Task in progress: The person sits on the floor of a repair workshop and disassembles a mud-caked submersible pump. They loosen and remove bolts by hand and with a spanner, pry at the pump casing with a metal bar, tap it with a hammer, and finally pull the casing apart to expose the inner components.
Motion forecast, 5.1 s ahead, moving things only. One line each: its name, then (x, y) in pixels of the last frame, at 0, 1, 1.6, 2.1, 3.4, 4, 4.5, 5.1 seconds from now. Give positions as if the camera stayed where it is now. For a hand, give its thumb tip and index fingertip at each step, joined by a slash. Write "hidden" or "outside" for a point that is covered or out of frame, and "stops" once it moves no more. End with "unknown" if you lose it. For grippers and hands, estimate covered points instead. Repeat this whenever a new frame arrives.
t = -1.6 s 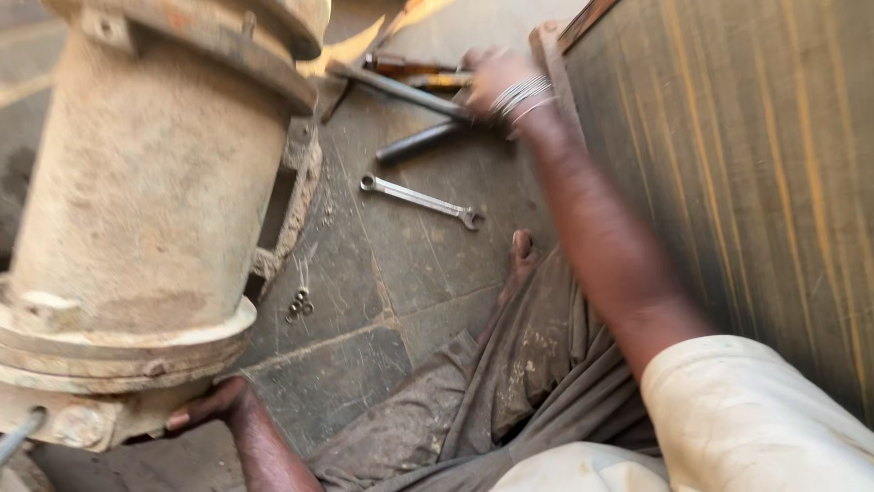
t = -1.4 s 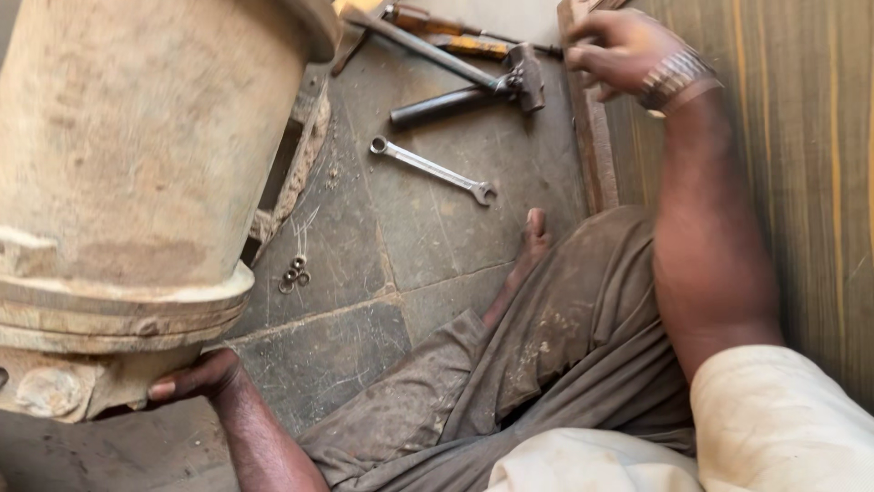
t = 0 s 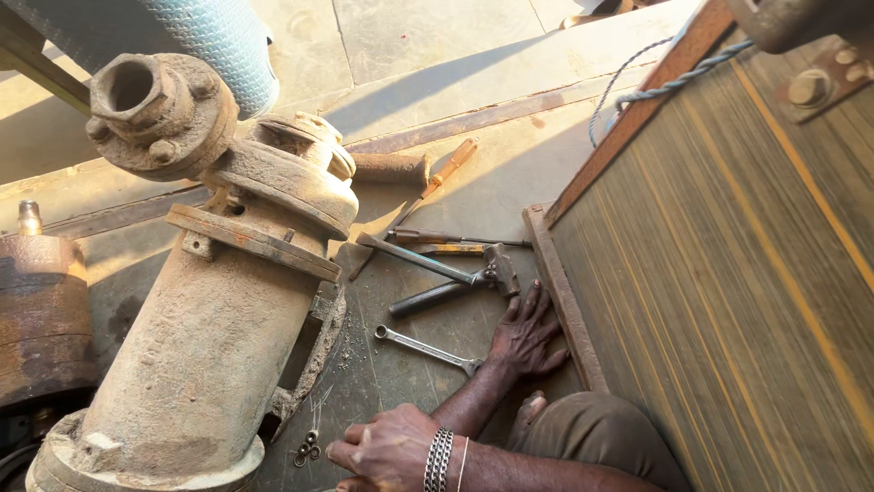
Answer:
small silver combination spanner: hidden (523, 278) (525, 284) (521, 286) (537, 295) (514, 268) (493, 244) (491, 226)
long screwdriver with dark brown handle: (456, 239) (456, 239) (456, 239) (456, 239) (456, 239) (466, 248) (414, 246) (405, 261)
grey metal bar: (417, 258) (417, 258) (417, 258) (417, 258) (417, 258) (414, 264) (407, 289) (407, 289)
left hand: (564, 354)/(561, 308) (531, 322)/(514, 297) (529, 301)/(515, 305) (520, 308)/(504, 312) (542, 314)/(530, 324) (467, 251)/(466, 248) (420, 246)/(435, 240) (462, 242)/(470, 233)
right hand: (340, 487)/(346, 455) (359, 476)/(353, 442) (354, 458)/(344, 421) (358, 454)/(354, 424) (369, 463)/(361, 428) (358, 377)/(351, 349) (342, 404)/(334, 377) (380, 338)/(374, 318)

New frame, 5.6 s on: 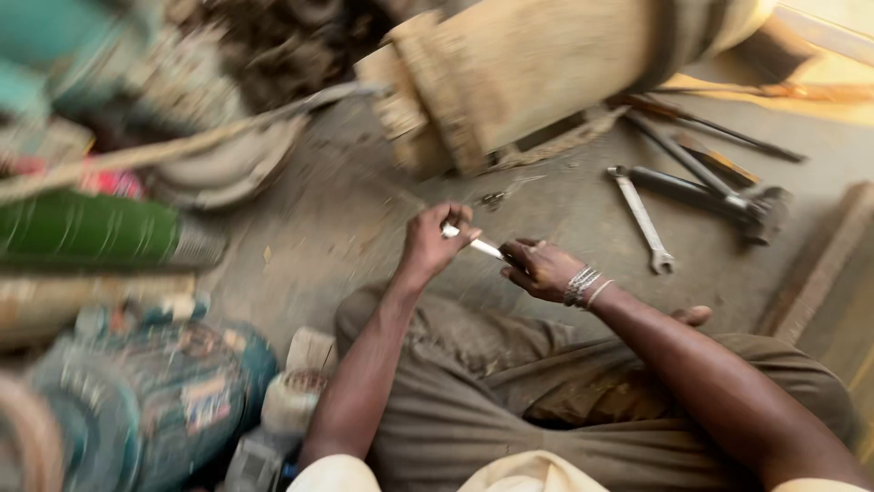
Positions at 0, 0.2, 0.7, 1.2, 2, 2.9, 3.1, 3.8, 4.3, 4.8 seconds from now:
small silver combination spanner: (481, 245) (468, 231) (467, 210) (461, 196) (473, 208) (464, 202) (468, 203) (466, 202) (473, 200) (473, 195)
left hand: (474, 233)/(465, 221) (448, 197)/(448, 193) (457, 183)/(463, 178) (473, 182)/(472, 175) (479, 184)/(470, 186) (478, 185)/(467, 178) (479, 185)/(469, 178) (470, 182)/(464, 178) (475, 177)/(467, 183) (486, 185)/(486, 190)
right hand: (502, 271)/(506, 254) (472, 251)/(469, 255) (467, 228)/(459, 234) (456, 206)/(458, 226) (462, 209)/(464, 207) (458, 234)/(485, 187) (458, 217)/(472, 197) (459, 221)/(471, 211) (477, 218)/(483, 208) (469, 210)/(475, 212)

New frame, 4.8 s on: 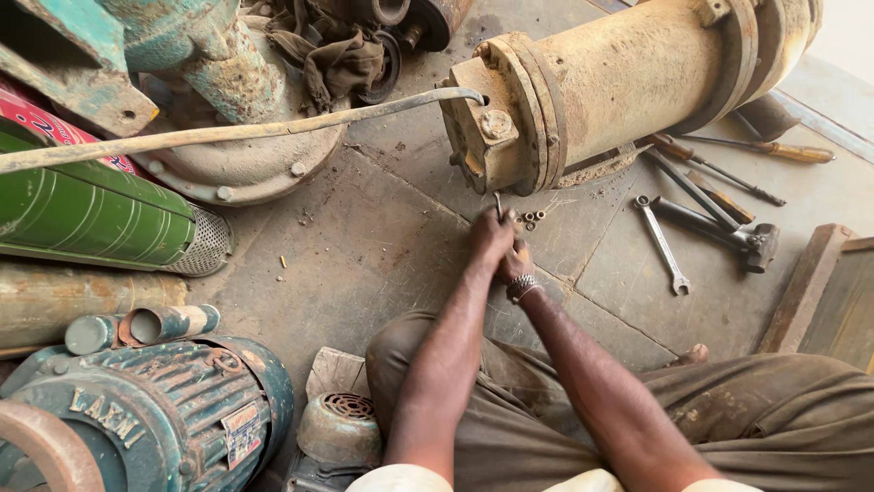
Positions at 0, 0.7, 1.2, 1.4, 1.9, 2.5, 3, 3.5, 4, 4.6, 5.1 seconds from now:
small silver combination spanner: (500, 213) (501, 203) (496, 216) (494, 221) (490, 234) (497, 226) (490, 232) (490, 228) (504, 233) (520, 239) (527, 242)
left hand: (511, 205)/(508, 210) (510, 195)/(517, 215) (503, 186)/(516, 192) (501, 198)/(516, 201) (487, 207)/(484, 207) (492, 198)/(482, 197) (487, 196)/(483, 192) (489, 193)/(483, 189) (485, 188)/(488, 183) (487, 190)/(484, 189) (483, 184)/(484, 177)
right hand: (497, 228)/(497, 231) (483, 223)/(496, 202) (490, 213)/(503, 218) (494, 212)/(502, 219) (492, 253)/(493, 238) (492, 253)/(498, 249) (490, 252)/(493, 251) (490, 251)/(492, 249) (494, 208)/(496, 213) (541, 246)/(545, 258) (544, 257)/(552, 262)

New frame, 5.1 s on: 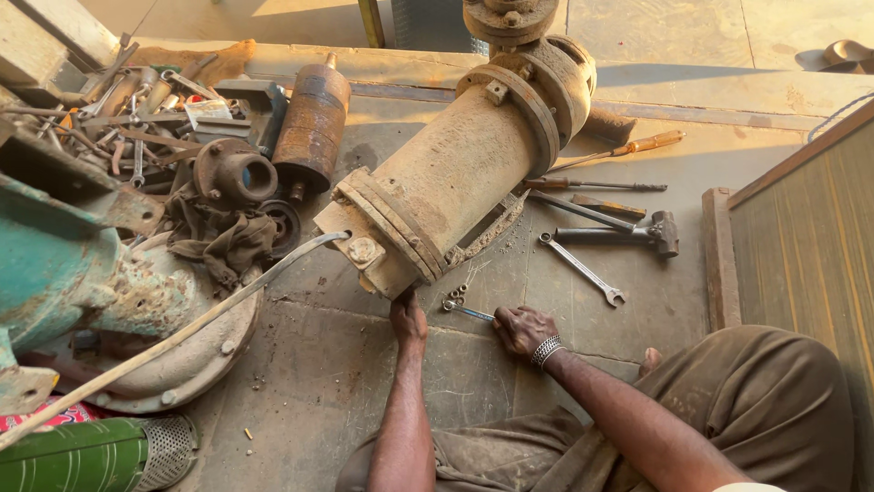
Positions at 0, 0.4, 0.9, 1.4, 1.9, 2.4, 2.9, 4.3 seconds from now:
left hand: (409, 281)/(412, 273) (405, 283)/(409, 275) (406, 284)/(411, 277) (404, 285)/(408, 281) (409, 284)/(414, 296) (401, 278)/(416, 291) (406, 284)/(414, 281) (409, 283)/(425, 291)

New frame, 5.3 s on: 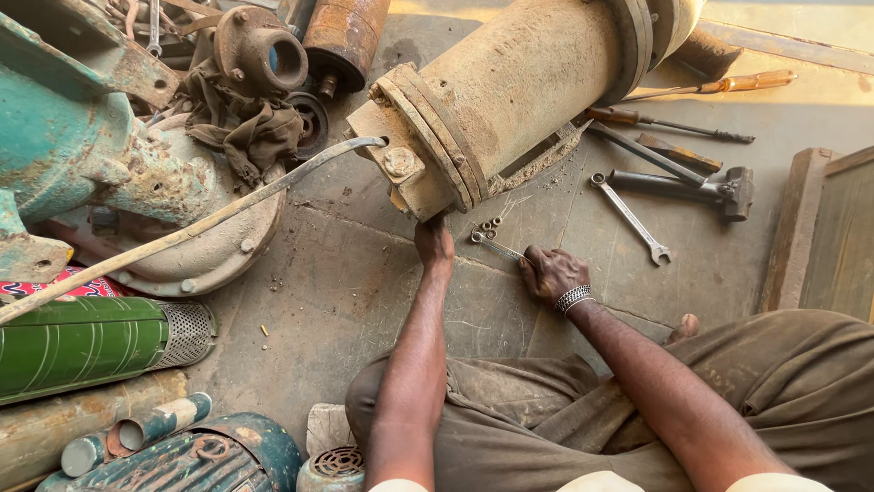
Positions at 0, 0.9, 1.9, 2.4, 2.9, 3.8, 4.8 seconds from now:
small silver combination spanner: (503, 249) (494, 247) (496, 225) (513, 235) (531, 242) stops
left hand: (435, 203)/(444, 212) (428, 211)/(420, 211) (431, 214)/(428, 215) (439, 210)/(439, 203) (437, 205)/(446, 219) (430, 213)/(436, 213) (469, 225)/(461, 248)
right hand: (525, 258)/(533, 262) (492, 242)/(505, 252) (491, 223)/(487, 229) (519, 236)/(517, 231) (547, 252)/(558, 249) stops

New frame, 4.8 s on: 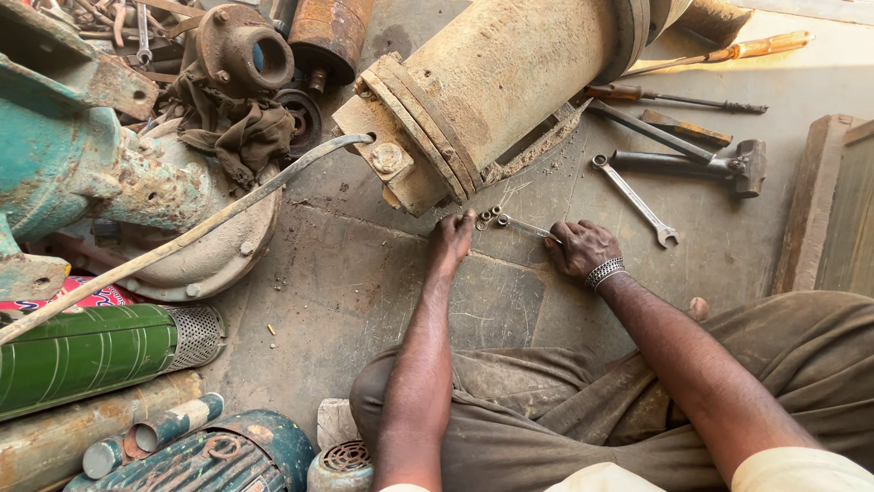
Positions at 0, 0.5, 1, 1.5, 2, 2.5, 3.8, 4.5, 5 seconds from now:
small silver combination spanner: (531, 228) (531, 229) (531, 228) (529, 229) (531, 228) (536, 223) (365, 71) (352, 51) (342, 37)
small hex nut: hidden hidden (438, 236) (467, 226) (469, 223) (488, 217) hidden hidden hidden
muddy grey power cable: (188, 235) (188, 235) (188, 235) (188, 235) (188, 235) (188, 235) (188, 235) (159, 299) (276, 286)
left hand: (470, 213)/(464, 237) (451, 203)/(441, 199) (441, 226)/(437, 218) (462, 234)/(465, 217) (473, 233)/(468, 211) (491, 223)/(491, 209) (429, 177)/(394, 153) (385, 101)/(372, 93) (363, 102)/(363, 107)
right hand: (546, 240)/(557, 235) (547, 240)/(558, 237) (546, 240)/(557, 237) (545, 239)/(556, 236) (546, 240)/(558, 237) (557, 233)/(565, 231) (370, 34)/(387, 42) (304, 22)/(301, 15) outside

